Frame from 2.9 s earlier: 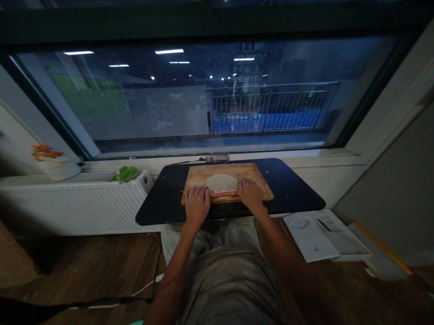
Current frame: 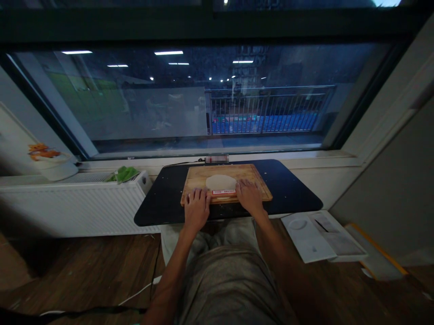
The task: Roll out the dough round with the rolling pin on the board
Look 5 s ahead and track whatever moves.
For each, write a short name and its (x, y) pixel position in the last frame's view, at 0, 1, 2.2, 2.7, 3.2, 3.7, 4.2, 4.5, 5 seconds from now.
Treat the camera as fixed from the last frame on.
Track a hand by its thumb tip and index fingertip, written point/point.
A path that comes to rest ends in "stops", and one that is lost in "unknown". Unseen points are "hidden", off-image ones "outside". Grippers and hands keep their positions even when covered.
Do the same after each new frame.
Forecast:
wooden rolling pin with red label: (222, 192) (222, 193) (229, 169) (237, 164) (241, 160) (240, 162) (229, 171) (222, 184) (220, 185)
left hand: (208, 195)/(207, 188) (210, 195)/(207, 187) (220, 196)/(220, 199) (218, 170)/(217, 173) (204, 174)/(202, 174) (210, 180)/(204, 178) (206, 172)/(206, 175) (210, 173)/(209, 166) (209, 183)/(209, 181)
right hand: (238, 183)/(236, 183) (237, 187)/(236, 183) (243, 179)/(242, 175) (250, 176)/(249, 172) (254, 175)/(252, 172) (253, 176)/(251, 173) (243, 180)/(242, 176) (231, 186)/(231, 183) (234, 179)/(234, 176)

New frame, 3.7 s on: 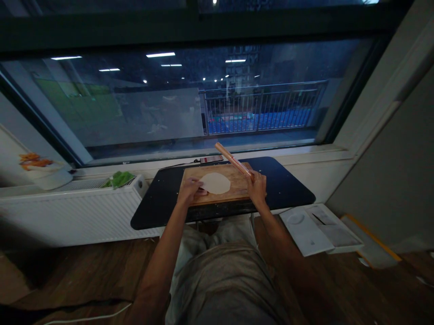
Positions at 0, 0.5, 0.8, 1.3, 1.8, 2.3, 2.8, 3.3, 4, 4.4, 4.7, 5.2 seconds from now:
wooden rolling pin with red label: (235, 162) (224, 171) (218, 184) (216, 186) (216, 191) (216, 189) (216, 194) (215, 195) (216, 189) (220, 194) (217, 188) (217, 191)
left hand: (206, 180)/(200, 179) (201, 173)/(202, 176) (206, 174)/(205, 166) (205, 183)/(205, 182) (202, 185)/(202, 181) (203, 183)/(201, 176) (202, 188)/(202, 181) (203, 187)/(204, 179) (206, 186)/(204, 190) (207, 189)/(205, 192) (206, 185)/(203, 181) (208, 190)/(207, 189)
right hand: (248, 174)/(247, 171) (238, 178)/(237, 175) (227, 186)/(227, 183) (229, 179)/(230, 176) (229, 182)/(232, 177) (228, 182)/(231, 176) (228, 189)/(233, 178) (229, 195)/(233, 183) (227, 178)/(226, 176) (233, 185)/(233, 178) (227, 177)/(227, 176) (228, 190)/(225, 184)

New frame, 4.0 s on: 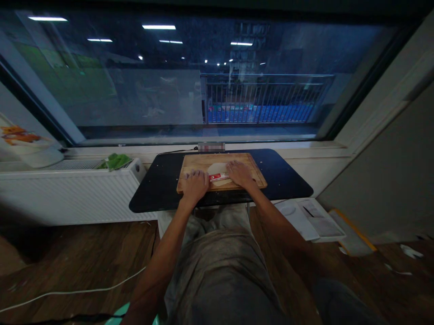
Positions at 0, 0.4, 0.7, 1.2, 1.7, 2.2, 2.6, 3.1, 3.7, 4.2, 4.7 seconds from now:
wooden rolling pin with red label: (216, 177) (220, 182) (217, 176) (217, 179) (225, 166) (228, 157) (229, 156) (236, 148) (230, 155) (225, 162) (220, 170)
flat pale dough round: (221, 174) (221, 174) (221, 174) (221, 174) (221, 174) (223, 173) (224, 173) (223, 155) (215, 172) (222, 175) (222, 175)
left hand: (207, 173)/(204, 177) (207, 176)/(206, 179) (207, 172)/(204, 168) (209, 177)/(207, 177) (199, 159)/(203, 167) (219, 164)/(210, 165) (218, 164)/(214, 162) (220, 145)/(220, 145) (211, 175)/(204, 170) (204, 161)/(203, 157) (210, 167)/(209, 167)
right hand: (227, 166)/(227, 165) (234, 173)/(234, 167) (228, 165)/(228, 164) (228, 178)/(225, 172) (241, 169)/(239, 164) (244, 166)/(243, 159) (245, 166)/(244, 158) (250, 164)/(249, 155) (246, 166)/(244, 158) (241, 169)/(238, 162) (232, 164)/(231, 163)

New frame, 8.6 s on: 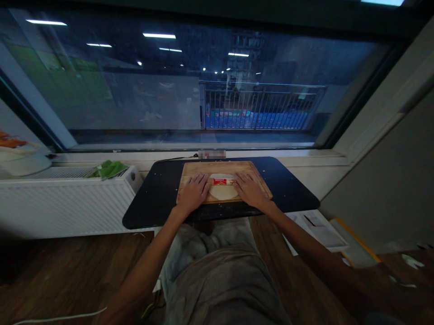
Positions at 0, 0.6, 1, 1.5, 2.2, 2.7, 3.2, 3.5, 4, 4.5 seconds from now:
left hand: (208, 184)/(209, 177) (208, 178)/(207, 178) (207, 177)/(207, 176) (208, 167)/(206, 164) (210, 170)/(208, 164) (211, 163)/(209, 153) (210, 169)/(207, 165) (210, 168)/(207, 162) (210, 166)/(207, 161) (211, 178)/(213, 174)
right hand: (233, 183)/(231, 176) (238, 176)/(236, 175) (237, 181)/(233, 173) (233, 167)/(230, 156) (232, 168)/(230, 157) (229, 158)/(230, 152) (229, 167)/(229, 159) (229, 164)/(228, 157) (228, 165)/(226, 158) (230, 174)/(228, 170)

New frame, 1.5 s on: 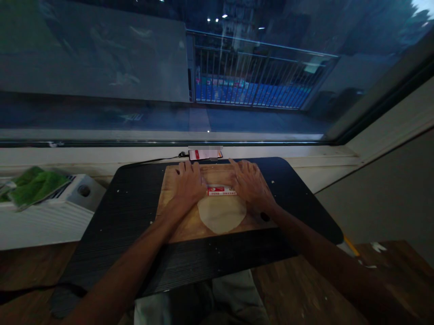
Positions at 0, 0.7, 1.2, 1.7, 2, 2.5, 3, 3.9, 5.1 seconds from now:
wooden rolling pin with red label: (220, 190) (219, 191) (219, 181) (216, 189) (217, 184) (216, 182) (216, 196) (213, 200) (232, 177)
flat pale dough round: (222, 209) (222, 209) (222, 209) (222, 209) (222, 209) (222, 209) (222, 209) (222, 209) (208, 200)
left hand: (200, 176)/(196, 169) (202, 180)/(200, 168) (203, 167)/(200, 152) (202, 180)/(198, 170) (202, 177)/(198, 165) (203, 175)/(197, 164) (203, 197)/(206, 186) (182, 203)/(184, 183) (195, 190)/(187, 190)
right hand: (234, 175)/(230, 159) (232, 177)/(230, 161) (229, 161)/(229, 150) (229, 175)/(228, 162) (229, 172)/(227, 159) (227, 171)/(224, 159) (229, 189)/(227, 178) (239, 203)/(229, 189) (251, 191)/(247, 177)

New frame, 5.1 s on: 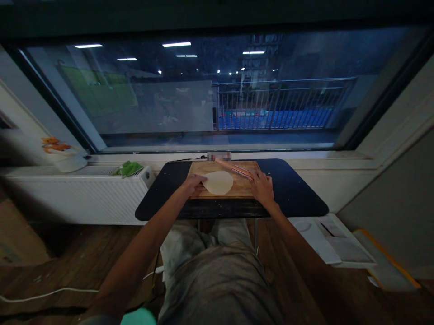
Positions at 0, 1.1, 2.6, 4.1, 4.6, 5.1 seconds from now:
wooden rolling pin with red label: (236, 169) (222, 175) (222, 181) (222, 187) stops
right hand: (250, 178)/(248, 170) (235, 178)/(230, 171) (236, 176)/(236, 176) (237, 185)/(241, 178) (236, 179)/(239, 179) (238, 180)/(239, 180)

